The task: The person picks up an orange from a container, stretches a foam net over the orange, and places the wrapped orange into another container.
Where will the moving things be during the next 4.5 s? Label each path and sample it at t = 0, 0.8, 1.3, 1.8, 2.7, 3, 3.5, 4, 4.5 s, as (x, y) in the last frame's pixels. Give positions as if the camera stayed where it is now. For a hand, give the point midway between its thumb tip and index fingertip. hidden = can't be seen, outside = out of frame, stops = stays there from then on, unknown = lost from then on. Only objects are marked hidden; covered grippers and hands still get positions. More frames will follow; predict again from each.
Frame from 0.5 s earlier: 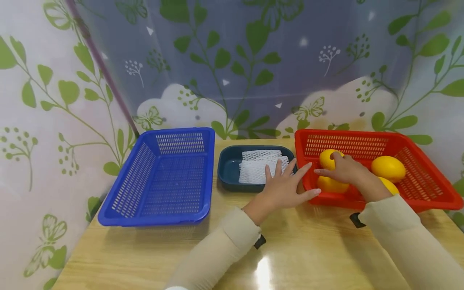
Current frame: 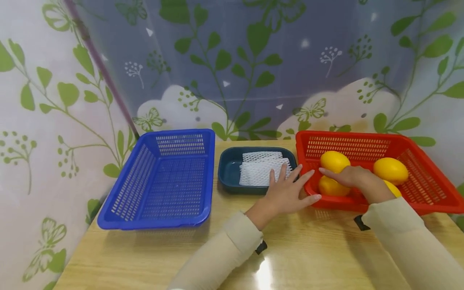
yellow-orange citrus fruit: (334, 186) (334, 186) (332, 181) (330, 173) (321, 166) (302, 173) (273, 195) (268, 210) (265, 217)
right hand: (329, 170) (320, 178) (324, 176) (323, 169) (314, 163) (297, 172) (271, 193) (264, 206) (261, 212)

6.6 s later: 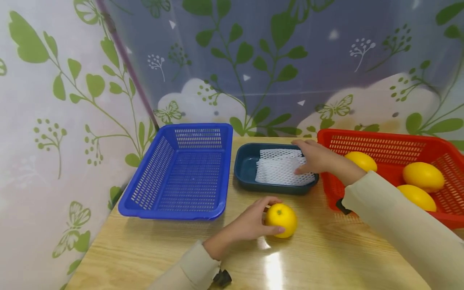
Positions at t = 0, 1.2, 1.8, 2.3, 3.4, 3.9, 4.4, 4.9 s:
white foam net sleeve: (283, 169) (282, 170) (283, 166) (292, 170) (291, 192) (299, 208) (291, 218) (274, 213)
left hand: (280, 211) (280, 213) (279, 212) (274, 199) (270, 184) (269, 186) (269, 189) (268, 190)
right hand: (289, 157) (290, 164) (297, 160) (304, 168) (298, 193) (306, 164) (280, 181) (280, 192)

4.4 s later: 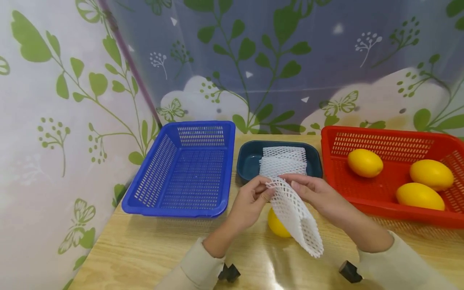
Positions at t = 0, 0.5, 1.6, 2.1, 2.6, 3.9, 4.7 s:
yellow-orange citrus fruit: (281, 223) (281, 223) (281, 223) (281, 223) (281, 223) (285, 221) (286, 208)
white foam net sleeve: (294, 216) (277, 211) (289, 203) (288, 206) (285, 211) (283, 217) (284, 201)
left hand: (272, 187) (271, 188) (275, 194) (271, 202) (268, 210) (270, 210) (272, 193)
right hand: (283, 179) (283, 190) (290, 190) (295, 196) (295, 201) (292, 208) (291, 192)

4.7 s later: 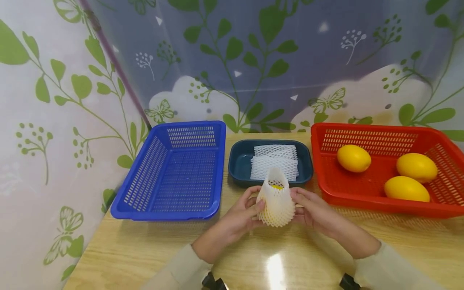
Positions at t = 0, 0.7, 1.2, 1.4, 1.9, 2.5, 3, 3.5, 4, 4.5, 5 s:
yellow-orange citrus fruit: (276, 206) (275, 177) (274, 171) (274, 170) (272, 167) (273, 166) (277, 168) stops
white foam net sleeve: (276, 199) (275, 165) (274, 159) (272, 157) (272, 156) (275, 156) (279, 159) (276, 161) (278, 163) (278, 162) (281, 164)
left hand: (263, 192) (262, 163) (260, 157) (260, 157) (258, 154) (257, 154) (257, 156) (257, 154) (259, 154) stops
right hand: (282, 190) (281, 158) (278, 153) (279, 153) (281, 153) (280, 152) (284, 147) (281, 149) (281, 151) (282, 148) (285, 149)

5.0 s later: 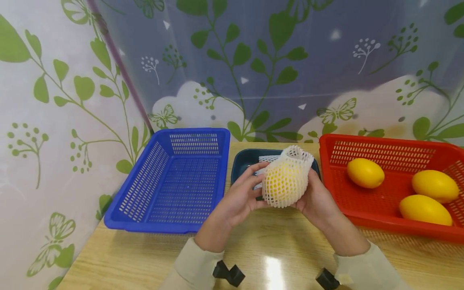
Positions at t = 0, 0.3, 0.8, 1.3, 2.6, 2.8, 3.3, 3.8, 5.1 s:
yellow-orange citrus fruit: (284, 183) (281, 184) (280, 183) (285, 179) (279, 175) (277, 175) (273, 180) (273, 178) (279, 184)
white foam net sleeve: (287, 177) (282, 179) (281, 178) (284, 178) (281, 177) (279, 178) (274, 182) (274, 182) (279, 187)
right hand: (292, 161) (287, 162) (286, 162) (293, 160) (286, 164) (284, 166) (282, 170) (293, 163) (285, 176)

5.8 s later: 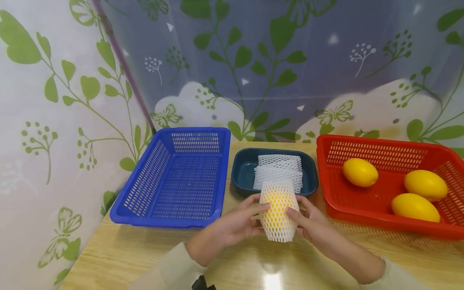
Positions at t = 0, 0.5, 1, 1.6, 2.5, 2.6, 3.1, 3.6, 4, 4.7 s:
yellow-orange citrus fruit: (278, 211) (278, 213) (279, 216) (282, 213) (268, 194) (262, 190) (205, 159) (162, 156) (163, 174) (165, 189)
white foam net sleeve: (278, 211) (278, 214) (279, 216) (282, 213) (267, 194) (262, 190) (203, 159) (162, 156) (163, 175) (166, 192)
left hand: (267, 196) (268, 199) (270, 201) (269, 201) (261, 185) (256, 182) (202, 152) (162, 150) (166, 166) (171, 184)
right hand: (283, 197) (284, 201) (283, 203) (283, 200) (276, 183) (273, 180) (251, 178) (218, 190) (199, 201) (200, 205)

